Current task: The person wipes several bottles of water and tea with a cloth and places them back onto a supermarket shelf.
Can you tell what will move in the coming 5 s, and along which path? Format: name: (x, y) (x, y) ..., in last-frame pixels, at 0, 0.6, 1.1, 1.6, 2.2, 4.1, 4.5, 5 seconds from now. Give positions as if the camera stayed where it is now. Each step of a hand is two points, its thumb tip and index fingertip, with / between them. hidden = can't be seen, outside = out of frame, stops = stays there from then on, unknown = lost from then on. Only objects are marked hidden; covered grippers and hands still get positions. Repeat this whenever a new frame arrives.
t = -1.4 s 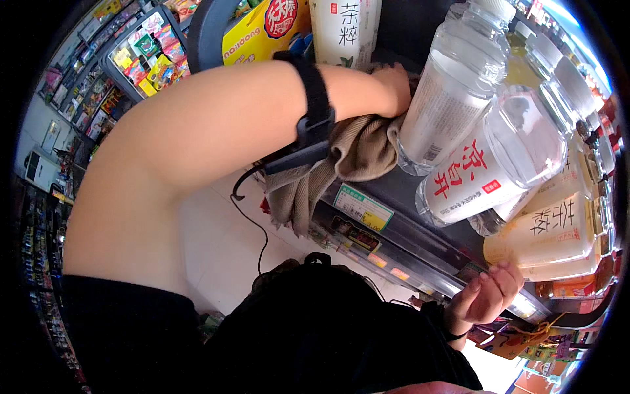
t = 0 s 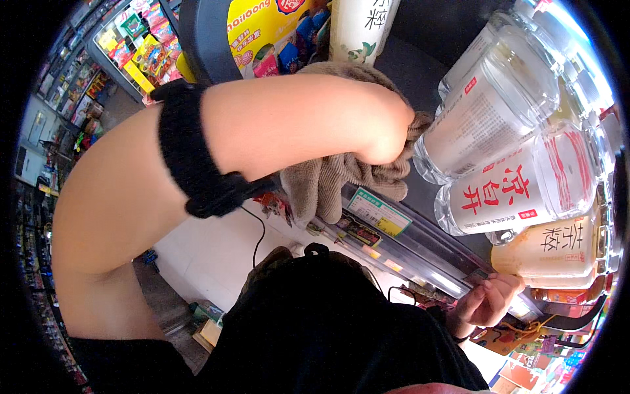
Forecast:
gray-brown cloth: (340, 172) (323, 144) (302, 139) (316, 148) (363, 186) (481, 322) (472, 322) (471, 329)
clear water bottle with red lettering: (517, 187) (517, 187) (517, 187) (517, 187) (517, 187) (517, 187) (517, 187) (502, 170)
left hand: (399, 140)/(395, 124) (416, 76)/(412, 69) (431, 78)/(430, 73) (385, 108)/(388, 98) (375, 172)/(380, 155) (474, 340)/(505, 297) (482, 296)/(507, 275) (487, 217)/(498, 150)
right hand: (482, 287)/(487, 287) (477, 298)/(484, 294) (471, 284)/(477, 292) (473, 280)/(478, 281) (472, 278)/(477, 280) (474, 323)/(484, 295) (479, 385)/(510, 325) (456, 314)/(463, 310)

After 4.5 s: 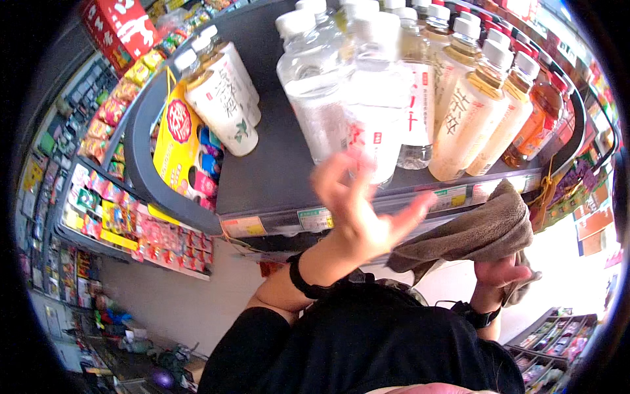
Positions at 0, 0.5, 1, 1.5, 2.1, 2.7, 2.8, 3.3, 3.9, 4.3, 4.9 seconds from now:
gray-brown cloth: (477, 234) (477, 239) (542, 207) (497, 197) (514, 227) (512, 223) (509, 227) (467, 202) (427, 202) (415, 194) (416, 171)
clear water bottle with red lettering: (372, 113) (367, 125) (465, 222) (429, 240) (417, 250) (422, 256) (421, 254) (425, 242) (412, 247) (400, 232) (408, 198)
left hand: (437, 211)/(416, 184) (400, 158)/(347, 119) (427, 214)/(478, 191) (398, 237)/(432, 208) (383, 253)/(420, 216) (391, 243)/(429, 230) (394, 243)/(432, 234) (403, 251)/(430, 213) (402, 290)/(403, 229) (386, 281)/(361, 214) (378, 271)/(340, 217)
right hand: (529, 272)/(514, 207) (452, 240)/(456, 232) (505, 238)/(518, 196) (541, 208)/(522, 174) (466, 263)/(481, 202) (537, 243)/(517, 177) (537, 246)/(514, 179) (466, 257)/(459, 197) (437, 285)/(420, 200) (415, 273)/(409, 191) (418, 250)/(426, 167)

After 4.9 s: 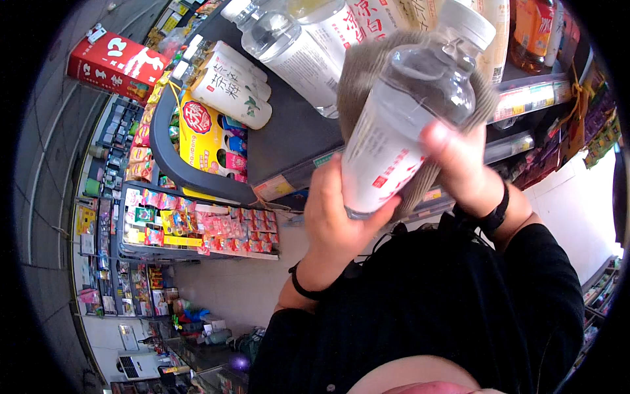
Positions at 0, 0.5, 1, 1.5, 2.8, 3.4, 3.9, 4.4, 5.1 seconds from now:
gray-brown cloth: (369, 84) (355, 173) (375, 172) (465, 134) (479, 132) (475, 134) (476, 133) (469, 136) (475, 144)
clear water bottle with red lettering: (408, 123) (264, 236) (275, 215) (244, 96) (255, 53) (246, 44) (254, 56) stops
tea bottle with white leaf label: (226, 98) (226, 98) (226, 98) (226, 98) (226, 98) (226, 98) (228, 99) (220, 137) (220, 123)
left hand: (397, 208)/(337, 156) (310, 264)/(230, 189) (304, 235)/(221, 186) (270, 105)/(231, 108) (304, 64)/(291, 79) (290, 51)/(285, 59) (200, 61)/(188, 67) (185, 93)/(172, 105) (199, 93)/(179, 104)
right hand: (395, 163)/(392, 80) (331, 240)/(303, 189) (332, 195)/(321, 144) (479, 102)/(475, 81) (494, 125)/(489, 95) (490, 136)/(474, 108) (489, 136)/(474, 110) (479, 152)/(468, 124) (471, 168)/(462, 139)

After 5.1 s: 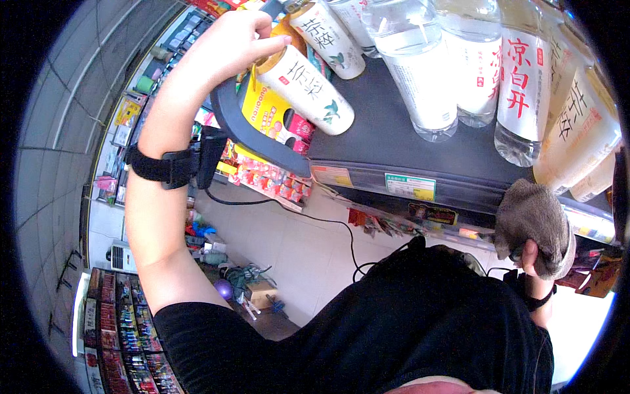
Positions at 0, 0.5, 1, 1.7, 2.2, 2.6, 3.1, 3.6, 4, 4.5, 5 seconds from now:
gray-brown cloth: (534, 225) (535, 228) hidden hidden (532, 237) (534, 242) (534, 244) (535, 237) stops
clear water bottle with red lettering: (358, 24) (358, 24) (358, 24) (358, 24) (358, 24) (358, 24) (358, 24) (357, 12) (334, 17) stops
tea bottle with white leaf label: (303, 87) (307, 87) (286, 84) stops
tea bottle with white leaf label: (327, 39) (327, 39) (322, 33) (317, 55) (311, 57) stops
tea bottle with white leaf label: (301, 6) (301, 6) (301, 6) (301, 6) (326, 20) (329, 30) (329, 43) (329, 43) (329, 43) (332, 41) (327, 39)
left hand: (287, 41)/(260, 45) (286, 41)/(254, 47) (288, 3)/outside (265, 23)/(280, 8) outside (293, 1)/outside (289, 6)/outside outside outside (287, 17)/(294, 4) (285, 17)/(285, 7)

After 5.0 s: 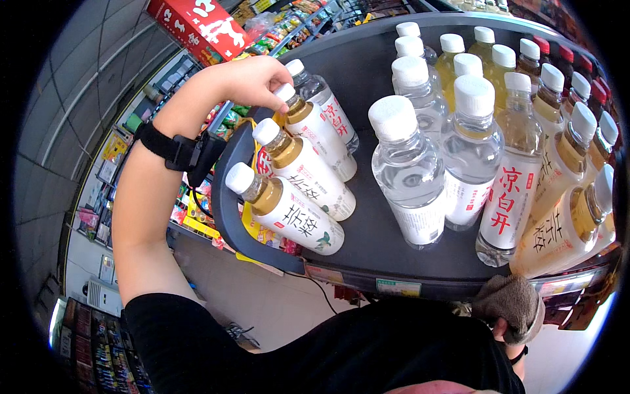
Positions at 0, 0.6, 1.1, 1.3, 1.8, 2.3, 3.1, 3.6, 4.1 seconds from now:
gray-brown cloth: (509, 305) (510, 306) (511, 306) (511, 305) (511, 304) (510, 305) (483, 312) (345, 293) (380, 309)
clear water bottle with red lettering: (411, 179) (411, 179) (411, 179) (411, 179) (411, 179) (411, 179) (359, 208) (377, 309) (376, 316)
tea bottle with white leaf label: (290, 212) (290, 212) (290, 212) (290, 212) (286, 215) (304, 198) stops
tea bottle with white leaf label: (309, 172) (309, 172) (308, 164) (308, 161) (326, 224) stops
left hand: (281, 112)/(281, 97) (276, 105)/(285, 80) (263, 138)/(272, 120) (262, 134)/(273, 114) (244, 205)/(258, 167) (261, 174)/(255, 113) (406, 262)/(367, 220) (376, 357)/(358, 284) (377, 336)/(346, 298)

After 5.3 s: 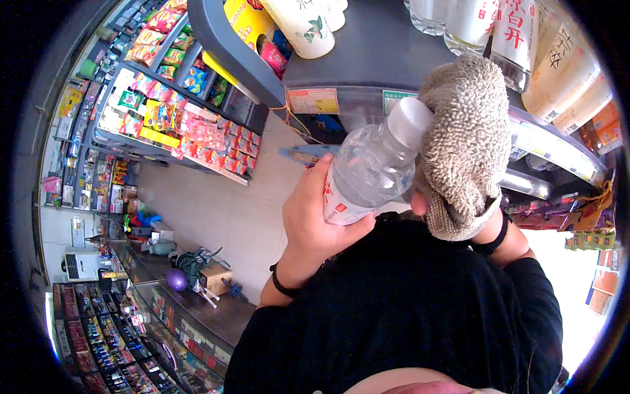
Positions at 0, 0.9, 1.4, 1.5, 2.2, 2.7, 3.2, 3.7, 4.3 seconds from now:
gray-brown cloth: (463, 143) (467, 147) (491, 165) (495, 136) (484, 105) (473, 113) (494, 108) (469, 149) (416, 115)
clear water bottle with red lettering: (369, 167) (378, 145) (387, 145) (386, 149) (383, 154) (410, 146) (434, 118) (419, 100) (307, 152)
left hand: (371, 209)/(329, 155) (367, 183)/(334, 130) (375, 186)/(337, 128) (374, 190)/(342, 131) (374, 194)/(350, 134) (399, 209)/(389, 139) (428, 186)/(383, 102) (424, 183)/(356, 102) (329, 230)/(285, 81)
right hand: (408, 196)/(408, 141) (409, 182)/(406, 129) (436, 186)/(448, 135) (434, 164)/(447, 120) (499, 97)/(483, 77) (448, 130)/(432, 90) (441, 136)/(451, 64) (401, 175)/(439, 81) (379, 196)/(369, 121)

